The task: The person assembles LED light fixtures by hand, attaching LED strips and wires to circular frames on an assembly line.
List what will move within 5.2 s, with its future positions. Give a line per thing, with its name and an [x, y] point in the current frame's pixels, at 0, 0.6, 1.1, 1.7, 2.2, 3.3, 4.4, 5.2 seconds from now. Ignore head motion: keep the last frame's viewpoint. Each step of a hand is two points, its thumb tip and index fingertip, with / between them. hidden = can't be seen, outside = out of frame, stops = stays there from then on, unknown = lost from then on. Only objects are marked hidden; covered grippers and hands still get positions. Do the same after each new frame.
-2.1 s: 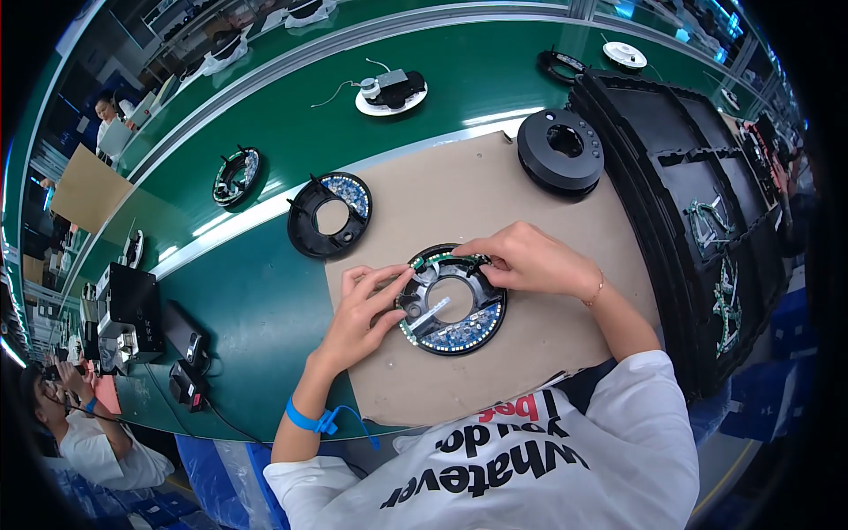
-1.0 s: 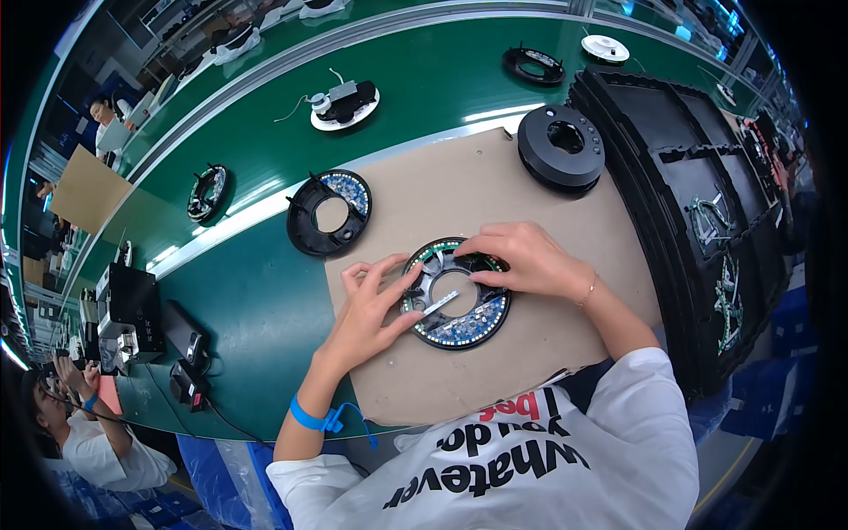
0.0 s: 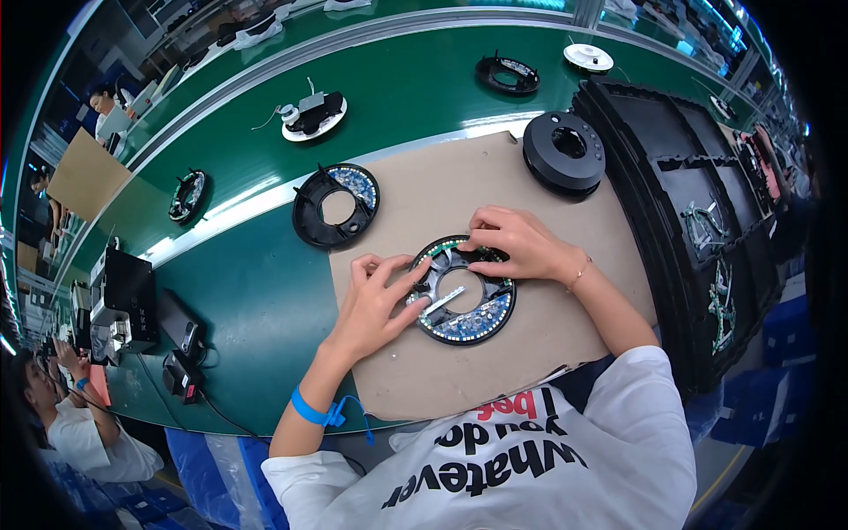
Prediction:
black ring frame with blue circuit board: [462, 290] [457, 294] [458, 292] [449, 284] [433, 276] [441, 306] [440, 279] [446, 274]
black ring frame with blue circuit board: [507, 76] [507, 76] [507, 76] [507, 76] [507, 76] [377, 107] [405, 151] [405, 151]
curved green LED strip with ribbon cable: [449, 244] [443, 248] [444, 247] [436, 240] [423, 236] [435, 260] [437, 236] [441, 232]
left hand: [422, 304]/[428, 263] [415, 302]/[426, 263] [414, 302]/[423, 262] [406, 297]/[411, 260] [398, 293]/[404, 253] [416, 318]/[422, 274] unknown
right hand: [476, 270]/[477, 250] [493, 271]/[464, 249] [489, 266]/[471, 250] [482, 257]/[463, 244] [463, 246]/[445, 232] [390, 128]/[375, 121] [473, 259]/[469, 231] [478, 255]/[456, 236]

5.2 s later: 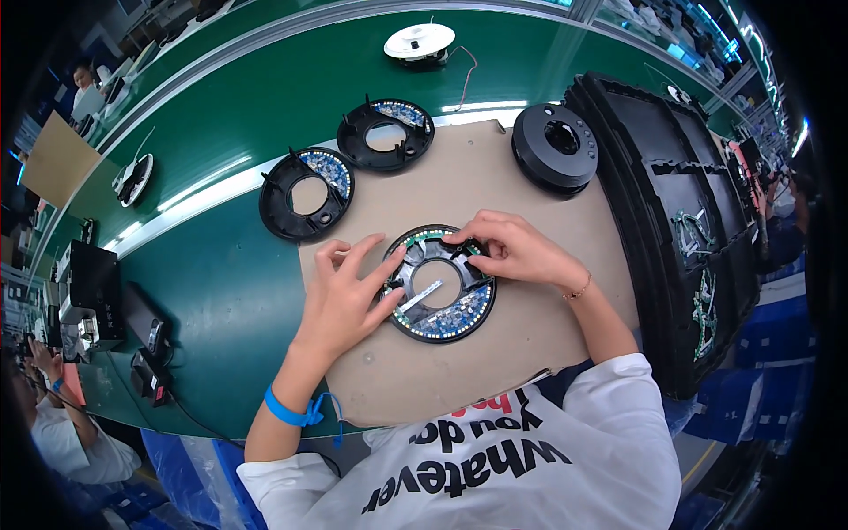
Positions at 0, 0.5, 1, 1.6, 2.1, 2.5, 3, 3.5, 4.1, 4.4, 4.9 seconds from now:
black ring frame with blue circuit board: [439, 284] [439, 290] [443, 315] [451, 322] [451, 320] [455, 311] [451, 303] [459, 307] [450, 307] stops
curved green LED strip with ribbon cable: [435, 235] [436, 241] [448, 267] [499, 335] [497, 339] [499, 332] [493, 323] [501, 325] [492, 327] stops
left hand: [397, 294]/[402, 254] [396, 290]/[400, 264] [397, 297]/[417, 256] [417, 284]/[411, 270] [414, 276]/[410, 265] [409, 345]/[415, 314] [403, 333]/[422, 302] [421, 329]/[420, 303] [408, 306]/[404, 299] [398, 310]/[396, 297] [396, 318]/[393, 299]
right hand: [475, 263]/[450, 240] [478, 275]/[460, 253] [492, 306]/[478, 282] [444, 311]/[434, 307] [438, 320]/[434, 316] [438, 308]/[436, 303] [434, 300]/[432, 295] [442, 305]/[442, 298] [434, 307]/[435, 297] [432, 306]/[432, 299] [427, 307]/[429, 302]

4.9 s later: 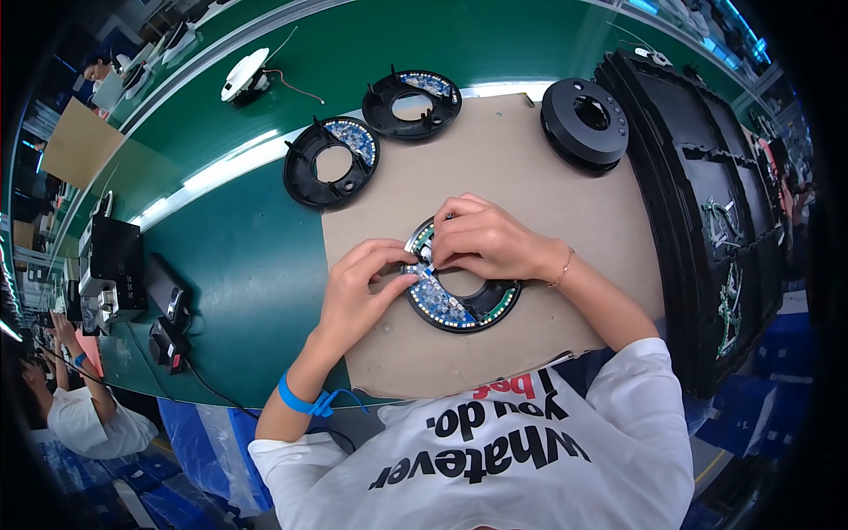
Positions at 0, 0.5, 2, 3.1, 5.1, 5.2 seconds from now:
black ring frame with blue circuit board: [462, 274] [461, 273] [477, 273] [464, 283] [484, 27] [484, 27]
black ring frame with blue circuit board: [412, 106] [412, 106] [412, 106] [412, 106] [476, 213] [479, 213]
curved green LED strip with ribbon cable: [506, 297] [507, 294] [522, 299] [492, 234] [519, 22] [519, 22]
left hand: [412, 280]/[410, 260] [411, 278]/[411, 259] [433, 273]/[406, 227] [420, 289]/[423, 271] [488, 293]/[501, 242] [489, 297]/[505, 253]
right hand: [445, 269]/[446, 264] [445, 268]/[446, 263] [455, 268]/[463, 265] [517, 301]/[515, 236] [665, 139]/[659, 137] [694, 139]/[688, 137]

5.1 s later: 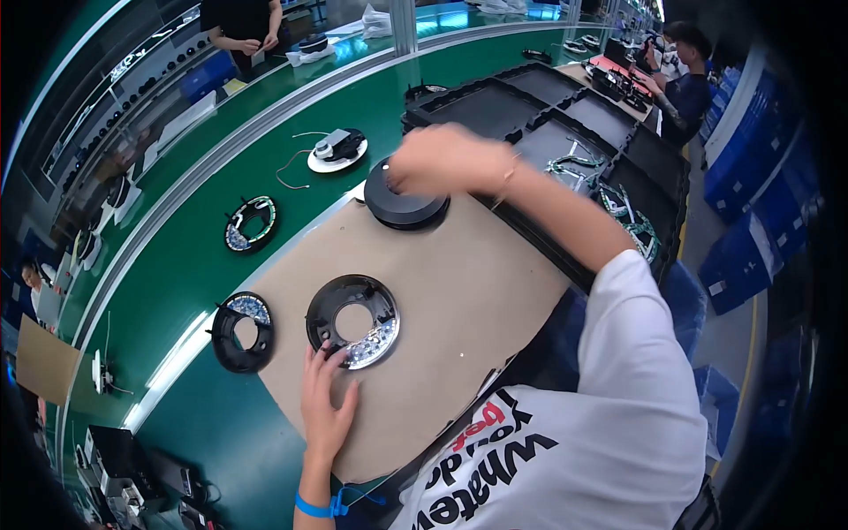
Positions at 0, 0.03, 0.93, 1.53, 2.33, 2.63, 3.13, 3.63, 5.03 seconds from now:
black ring frame with blue circuit board: [352, 322] [355, 321] [361, 324] [361, 324] [361, 324] [361, 324] [361, 324] [361, 324] [373, 362]
curved green LED strip with ribbon cable: hidden hidden [566, 110] [570, 72] [582, 149] [541, 70] [320, 334] [317, 297] [332, 333]
tangled bunch of green LED strips: [572, 170] [572, 170] [552, 149] [547, 120] [547, 156] stops
left hand: [357, 383]/[340, 349] [359, 385]/[348, 354] [328, 378]/[297, 347] [333, 377]/[304, 345] [338, 377]/[312, 344] [325, 370]/[292, 330] [337, 371]/[343, 336] [293, 341]/[300, 328] [326, 397]/[316, 357]
right hand: [411, 196]/[411, 195] [446, 165]/[445, 165] [584, 113]/[584, 103] [589, 83]/[591, 72] [597, 146]/[595, 139] [560, 81]/[557, 77] [328, 329]/[317, 323] [346, 294]/[343, 294] [327, 313]/[311, 306]

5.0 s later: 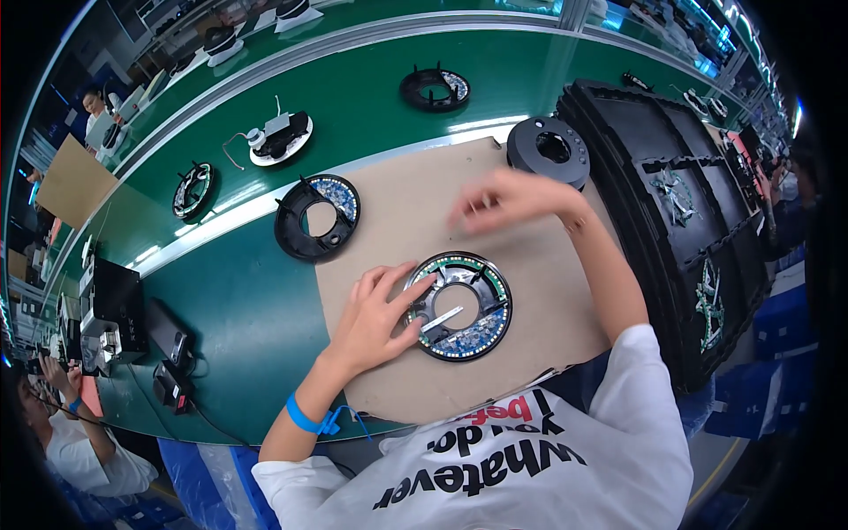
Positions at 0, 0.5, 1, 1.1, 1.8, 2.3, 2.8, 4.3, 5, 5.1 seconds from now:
black ring frame with blue circuit board: [435, 90] [428, 110] [429, 158] stops
curved green LED strip with ribbon cable: [460, 260] [465, 274] [457, 268] [457, 271] [462, 267] [501, 331] [496, 321] [508, 319] [500, 321] [499, 323]
left hand: [415, 324]/[430, 277] [420, 339]/[436, 296] [417, 330]/[428, 288] [416, 330]/[427, 288] [426, 319]/[433, 264] [428, 289]/[443, 244] [425, 266]/[427, 249] [445, 297]/[440, 292] [422, 306]/[418, 287] [422, 306]/[418, 288]
right hand: [467, 237]/[448, 222] [433, 130]/[418, 121] [483, 251]/[444, 235] [497, 290]/[455, 270] [494, 305]/[477, 277] [462, 304]/[438, 306] [444, 303]/[440, 293] [458, 295]/[450, 280] [450, 292]/[452, 291] [449, 293]/[452, 292]

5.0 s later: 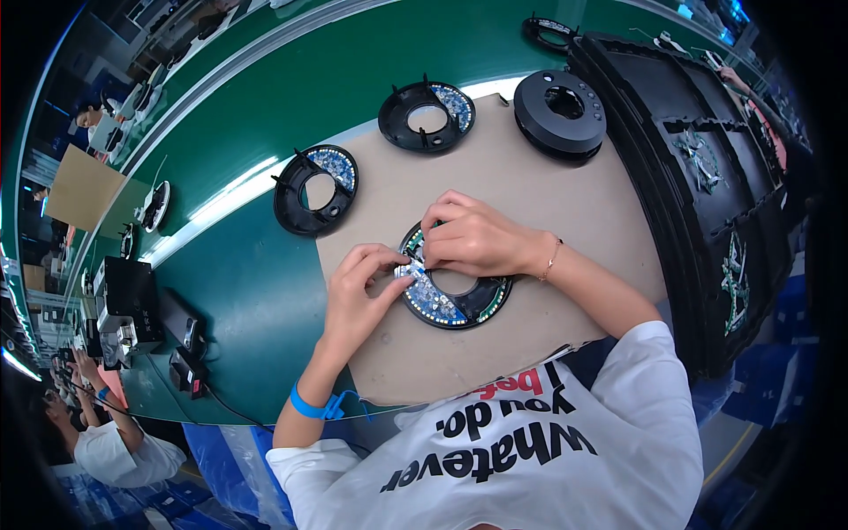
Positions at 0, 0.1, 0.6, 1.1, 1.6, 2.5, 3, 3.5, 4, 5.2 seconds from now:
black ring frame with blue circuit board: [454, 274] [453, 276] [455, 276] [452, 282] [435, 292] [362, 58] [345, 74] stops
black ring frame with blue circuit board: [550, 34] [550, 34] [550, 34] [550, 34] [550, 34] [550, 34] [408, 29] [504, 24] [491, 264] [467, 291]
curved green LED strip with ribbon cable: [497, 297] [496, 298] [498, 298] [497, 302] [475, 249] [367, 77] [352, 94] stops
tangled bunch of green LED strips: [697, 160] [697, 160] [697, 160] [697, 160] [697, 160] [697, 160] [697, 160] [697, 160] [697, 160] [706, 138]
left hand: [407, 281]/[402, 260] [407, 282]/[401, 262] [410, 278]/[398, 257] [418, 280]/[399, 243] [341, 252]/[325, 217] [318, 247]/[320, 227] [326, 248]/[331, 231] [388, 260]/[394, 219] [397, 246]/[423, 238] [381, 257]/[400, 240]
right hand: [436, 266]/[438, 264] [435, 267]/[437, 265] [437, 270]/[441, 267] [434, 275]/[444, 272] [428, 236]/[424, 230] [399, 41]/[403, 46] [456, 60]/[454, 54] [440, 131]/[428, 112] [578, 180]/[583, 158] [763, 138]/[765, 134]

